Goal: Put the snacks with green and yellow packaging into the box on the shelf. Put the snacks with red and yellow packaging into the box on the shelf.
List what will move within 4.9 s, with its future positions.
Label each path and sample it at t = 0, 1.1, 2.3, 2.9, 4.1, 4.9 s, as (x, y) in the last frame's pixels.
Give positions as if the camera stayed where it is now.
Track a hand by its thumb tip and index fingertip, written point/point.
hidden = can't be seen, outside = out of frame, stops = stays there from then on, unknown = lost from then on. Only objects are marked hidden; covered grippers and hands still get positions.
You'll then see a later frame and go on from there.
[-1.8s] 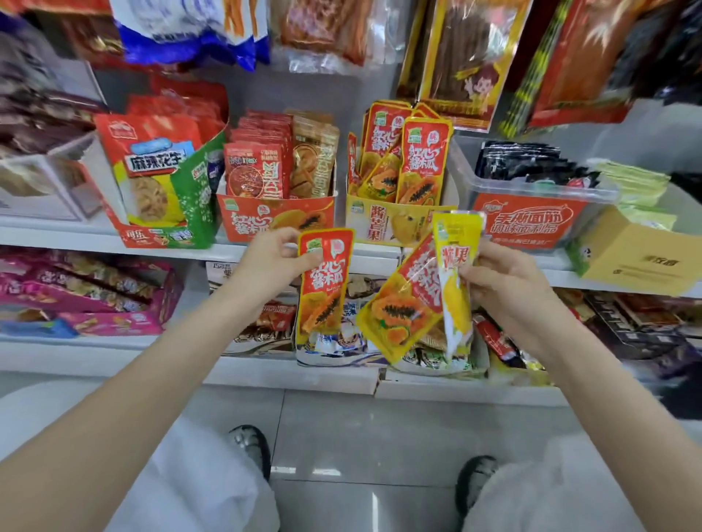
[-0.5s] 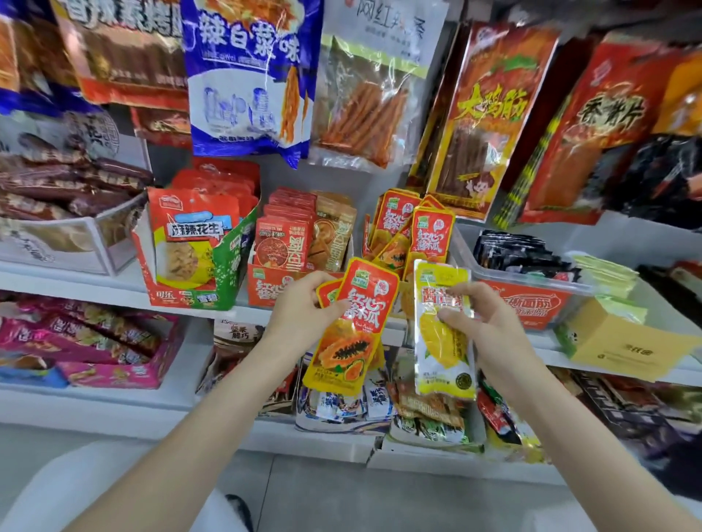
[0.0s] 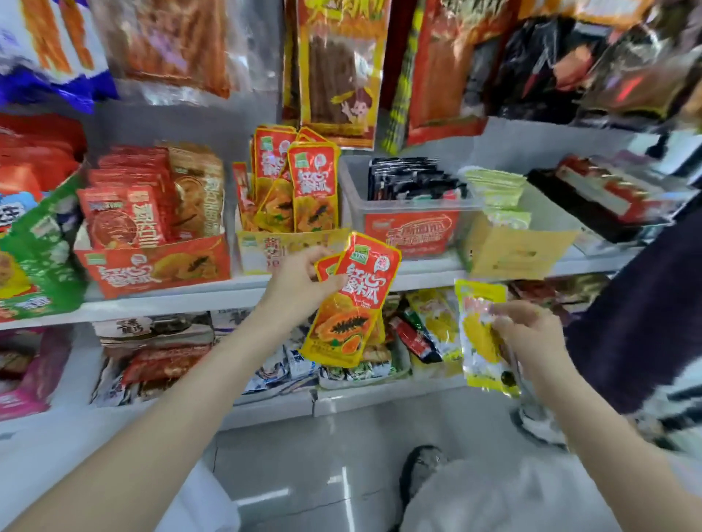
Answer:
red and yellow papaya snack packet: (351, 302) (373, 279) (330, 167) (359, 168) (321, 208) (333, 204)
red and yellow papaya snack packet: (273, 170) (273, 170) (273, 170) (267, 149) (258, 176) (295, 198)
yellow mango snack packet: (485, 337) hidden (434, 323) stops
left hand: (351, 270)/(346, 252) (309, 248)/(314, 244) (244, 159)/(248, 161) (252, 104)/(252, 84) (242, 129)/(244, 121) (302, 161)/(302, 144)
right hand: (487, 322)/(483, 312) (367, 274)/(372, 250) (336, 138)/(340, 128) (364, 139)/(363, 130) (318, 188)/(320, 150) (338, 180)/(341, 165)

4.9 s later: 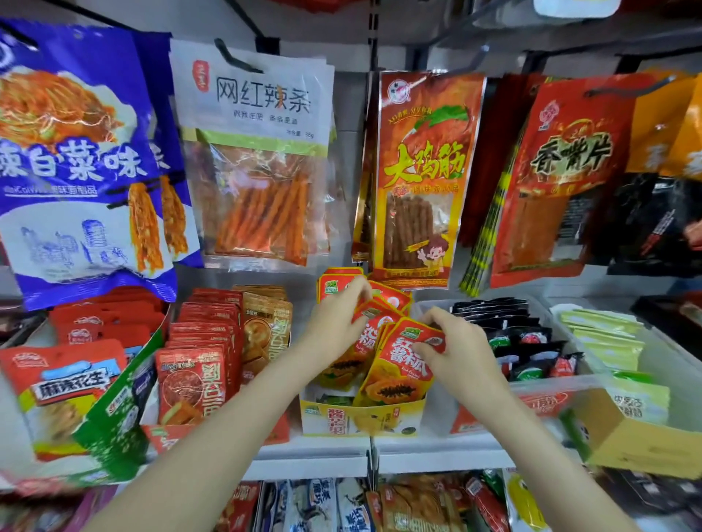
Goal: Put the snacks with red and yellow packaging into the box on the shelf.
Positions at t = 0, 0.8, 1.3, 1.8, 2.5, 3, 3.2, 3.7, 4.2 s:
red and yellow papaya snack packet: (400, 365) (380, 344) (386, 326) stops
red and yellow papaya snack packet: (356, 346) (336, 338) (334, 326) stops
green and white snack packet: hidden hidden hidden (343, 399) (389, 421) outside outside outside outside
bunch of tan tofu snack packets: (419, 506) (419, 506) (419, 506) (419, 506) (419, 506) (419, 506) (431, 505) (413, 497) outside
left hand: (367, 312)/(369, 296) (340, 352)/(343, 284) (318, 367)/(335, 349) (315, 367)/(341, 338) (346, 414)/(346, 377) outside/(365, 529) outside/(411, 505) (390, 497)/(390, 479) outside
right hand: (408, 343)/(412, 330) (380, 371)/(373, 285) (359, 375)/(339, 359) (364, 386)/(353, 386) (386, 434)/(377, 388) outside outside outside (440, 521)/(437, 501)

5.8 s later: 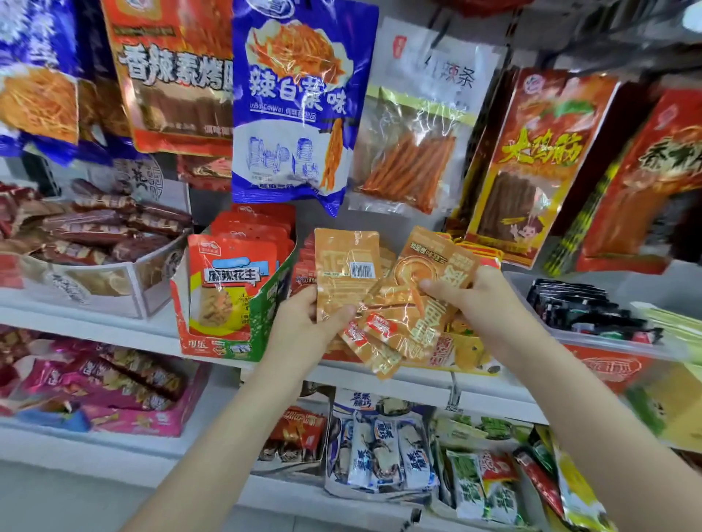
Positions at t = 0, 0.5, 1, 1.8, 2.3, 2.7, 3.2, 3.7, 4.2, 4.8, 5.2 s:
bunch of tan tofu snack packets: (386, 296) (405, 288) (423, 280) (369, 277) (368, 284) (365, 287) (369, 278) stops
bunch of red tofu snack packets: (297, 430) (297, 430) (297, 430) (297, 430) (297, 430) (297, 430) (297, 430) (284, 423) (280, 396) (343, 458) (365, 393)

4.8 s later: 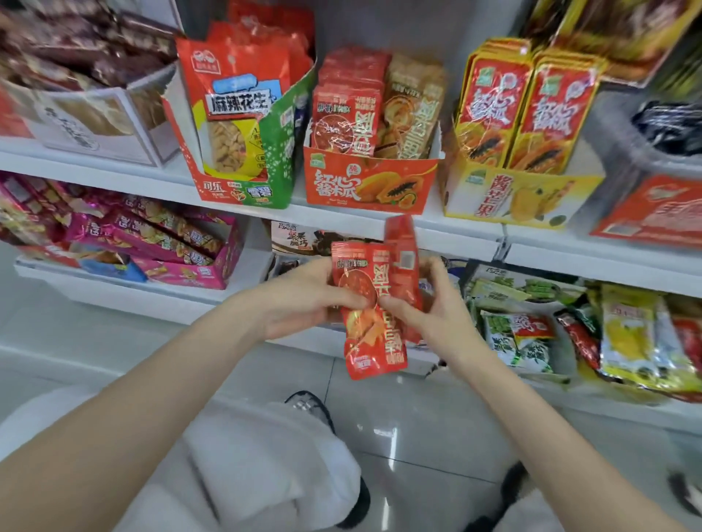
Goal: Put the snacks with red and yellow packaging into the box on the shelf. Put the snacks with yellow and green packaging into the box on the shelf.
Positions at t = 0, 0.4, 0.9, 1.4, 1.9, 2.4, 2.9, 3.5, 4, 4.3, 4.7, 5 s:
bunch of red tofu snack packets: (376, 302) (404, 233) (386, 187) (341, 150) (401, 109) (347, 117) (348, 115) (342, 126) stops
left hand: (373, 305)/(387, 279) (357, 214)/(370, 200) (378, 195)/(380, 154) (329, 124)/(348, 126) (387, 92)/(395, 69) (316, 140)/(331, 120) (326, 157)/(325, 124) (445, 183)/(460, 154) outside outside outside outside
right hand: (379, 293)/(397, 268) (455, 248)/(454, 212) (416, 208)/(399, 166) (488, 114)/(499, 92) (396, 117)/(405, 77) (353, 120)/(365, 106) (344, 141)/(361, 144) (674, 180)/(670, 173) outside outside outside outside

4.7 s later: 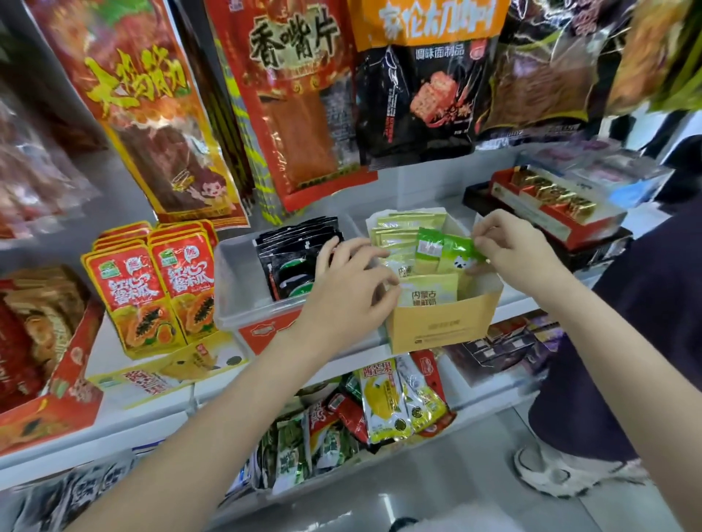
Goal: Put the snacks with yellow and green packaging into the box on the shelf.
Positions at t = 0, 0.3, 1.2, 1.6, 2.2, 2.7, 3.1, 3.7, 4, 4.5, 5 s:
yellow mango snack packet: (383, 400) (383, 400) (381, 382) (450, 375) (468, 383) (464, 391) (467, 392) (393, 401) stops
yellow mango snack packet: (420, 395) (420, 395) (417, 384) (416, 378) (432, 387) (429, 395) (432, 394) (359, 407) stops
small bright green snack packet: (450, 251) (414, 262) (424, 249) hidden hidden hidden hidden hidden hidden hidden hidden
black soda-print candy packets: (349, 408) (349, 408) (349, 408) (365, 397) (376, 394) (371, 379) (379, 379) (287, 461) (275, 450) (250, 417) (318, 312)
left hand: (399, 284)/(392, 290) (385, 284)/(386, 292) (371, 436)/(367, 404) (341, 411)/(332, 387) (340, 407)/(341, 373) (391, 425)/(385, 376) (372, 402)/(370, 401) (271, 450)/(271, 448) (242, 431)/(229, 443) (162, 407)/(165, 410) (157, 333)/(173, 325)
right hand: (476, 234)/(472, 236) (435, 245)/(431, 247) (372, 411)/(409, 372) (427, 392)/(451, 367) (440, 404)/(470, 385) (443, 413)/(470, 394) (448, 411)/(477, 393) (386, 417)/(390, 409) (286, 474)/(293, 419) (275, 445)/(290, 394) (318, 320)/(334, 274)

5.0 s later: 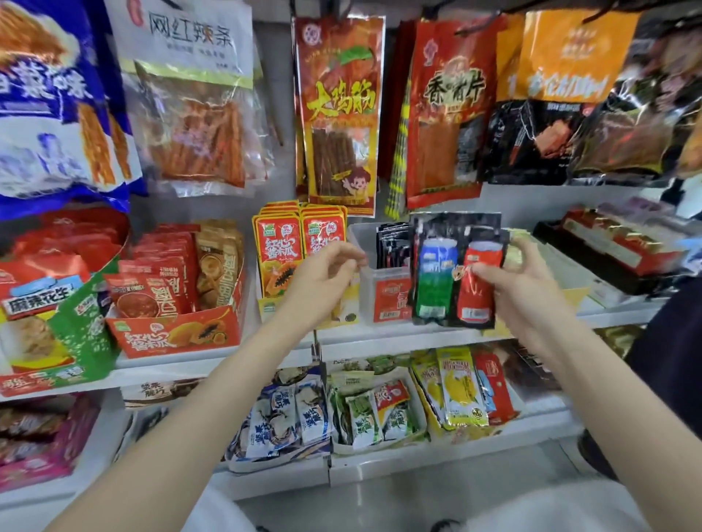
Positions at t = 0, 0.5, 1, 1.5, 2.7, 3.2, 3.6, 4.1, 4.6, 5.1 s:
black soda-print candy packets: (455, 271) (471, 186) (439, 228) (428, 240) (424, 252) (417, 252) (426, 249) (427, 250) (429, 246) (433, 240)
left hand: (352, 260)/(367, 254) (423, 251)/(419, 247) (403, 252)/(398, 249) (399, 245)/(397, 237) (411, 254)/(408, 247) (399, 252)/(403, 254) (408, 253)/(408, 250) (417, 257)/(418, 267) (414, 245)/(408, 238) (422, 241)/(424, 222)
right hand: (470, 267)/(483, 239) (480, 187)/(483, 169) (448, 223)/(444, 204) (442, 226)/(441, 176) (445, 237)/(437, 244) (440, 255)/(430, 255) (448, 239)/(438, 225) (442, 248)/(460, 263) (450, 250)/(442, 229) (442, 246)/(440, 223)

